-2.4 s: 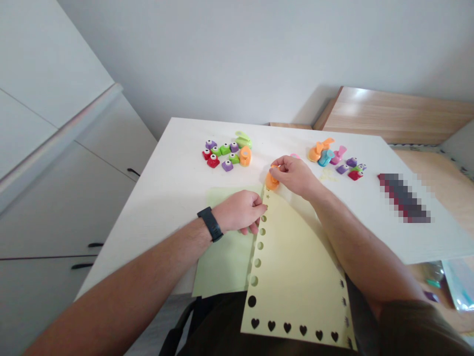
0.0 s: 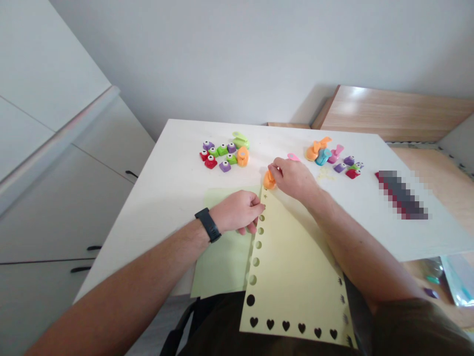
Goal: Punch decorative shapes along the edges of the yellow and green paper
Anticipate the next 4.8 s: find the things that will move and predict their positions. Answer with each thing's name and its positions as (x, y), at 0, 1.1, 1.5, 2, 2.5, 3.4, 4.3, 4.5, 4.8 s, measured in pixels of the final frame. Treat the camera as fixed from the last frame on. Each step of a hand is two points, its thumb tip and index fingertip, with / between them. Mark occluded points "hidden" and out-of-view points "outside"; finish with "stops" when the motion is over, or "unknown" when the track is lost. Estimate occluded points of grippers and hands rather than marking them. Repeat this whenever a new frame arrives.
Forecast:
orange lever craft punch with yellow base: (270, 179) (270, 179) (270, 179) (281, 175) (282, 176) (292, 156) (355, 155) (354, 158) (352, 162)
right hand: (272, 167)/(275, 173) (274, 167)/(273, 171) (269, 172)/(271, 168) (282, 165)/(284, 164) (285, 167)/(285, 167) (299, 149)/(301, 148) (360, 155)/(365, 152) (355, 161)/(360, 158) (355, 165)/(361, 162)

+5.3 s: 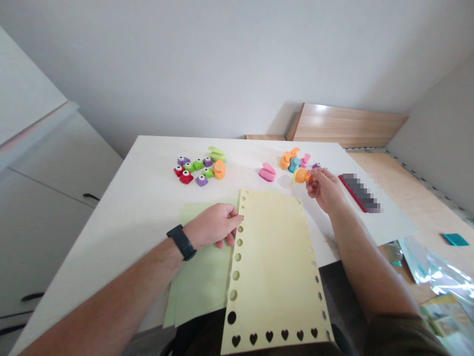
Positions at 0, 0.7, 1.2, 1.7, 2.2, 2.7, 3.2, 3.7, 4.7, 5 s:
orange lever craft punch with yellow base: (303, 175) (308, 177) (315, 176) (285, 187) (285, 186) (284, 188) (293, 183) (302, 179) (289, 186) (288, 187)
left hand: (246, 218)/(239, 226) (246, 217)/(239, 226) (248, 217)/(239, 226) (248, 217)/(239, 226) (248, 217)/(239, 225) (248, 218)/(239, 225) (248, 218)/(239, 226) (248, 217)/(239, 226) (290, 192)/(290, 191) (286, 192)/(286, 192)
right hand: (312, 171)/(312, 174) (315, 175)/(313, 181) (322, 172)/(317, 175) (292, 185)/(290, 181) (292, 183)/(287, 171) (290, 183)/(284, 172) unknown

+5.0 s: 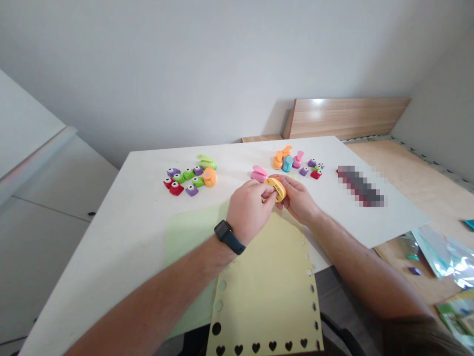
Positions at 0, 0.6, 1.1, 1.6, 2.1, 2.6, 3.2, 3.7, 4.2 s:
left hand: (274, 195)/(275, 195) (272, 193)/(272, 194) (269, 194)/(269, 196) (269, 191)/(269, 194) (270, 194)/(271, 198) (268, 191)/(267, 193) (277, 198)/(270, 174) (277, 202)/(269, 177) (278, 203)/(272, 180)
right hand: (281, 179)/(270, 179) (280, 179)/(270, 179) (277, 180)/(269, 181) (281, 178)/(272, 179) (279, 179)/(271, 180) (279, 179)/(271, 180) (277, 184)/(267, 190) (274, 189)/(268, 195) (274, 190)/(268, 197)

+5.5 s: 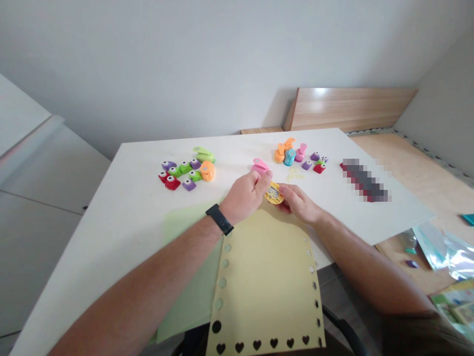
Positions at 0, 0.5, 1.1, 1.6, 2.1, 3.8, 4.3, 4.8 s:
orange lever craft punch with yellow base: (273, 194) (272, 192) (271, 190) (264, 191) (264, 191) (301, 175) (326, 173) (319, 163)
left hand: (272, 173)/(262, 192) (272, 171)/(266, 191) (270, 172)/(261, 188) (269, 175)/(257, 189) (267, 175)/(257, 189) (285, 202)/(282, 174) (245, 209)/(242, 192) (240, 217)/(237, 197)
right hand: (278, 187)/(277, 203) (278, 184)/(275, 199) (279, 183)/(279, 191) (275, 198)/(269, 193) (271, 198)/(269, 195) (298, 175)/(306, 174) (320, 174)/(331, 173) (314, 165)/(325, 163)

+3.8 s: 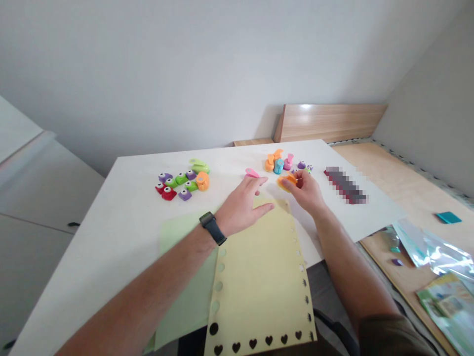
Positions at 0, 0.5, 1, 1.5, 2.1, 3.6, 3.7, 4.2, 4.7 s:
orange lever craft punch with yellow base: (287, 182) (310, 179) (304, 171) (300, 171) stops
large pink lever craft punch: (253, 174) (253, 174) (253, 174) (253, 174) (253, 174) (244, 186) (244, 187) (242, 191) (241, 191)
left hand: (274, 206)/(270, 181) (239, 214)/(235, 199) (234, 223)/(231, 204) (234, 224)/(233, 203) (233, 224)/(231, 204) (230, 225)/(231, 202) (229, 223)/(230, 202) (226, 215)/(227, 207) (224, 216)/(226, 209)
right hand: (286, 182)/(292, 181) (306, 180)/(316, 179) (301, 173)/(310, 170) (295, 170)/(297, 167) (268, 164)/(274, 158) (244, 189)/(245, 182) (243, 191)/(244, 183) (245, 191)/(240, 189) (246, 188)/(240, 186)

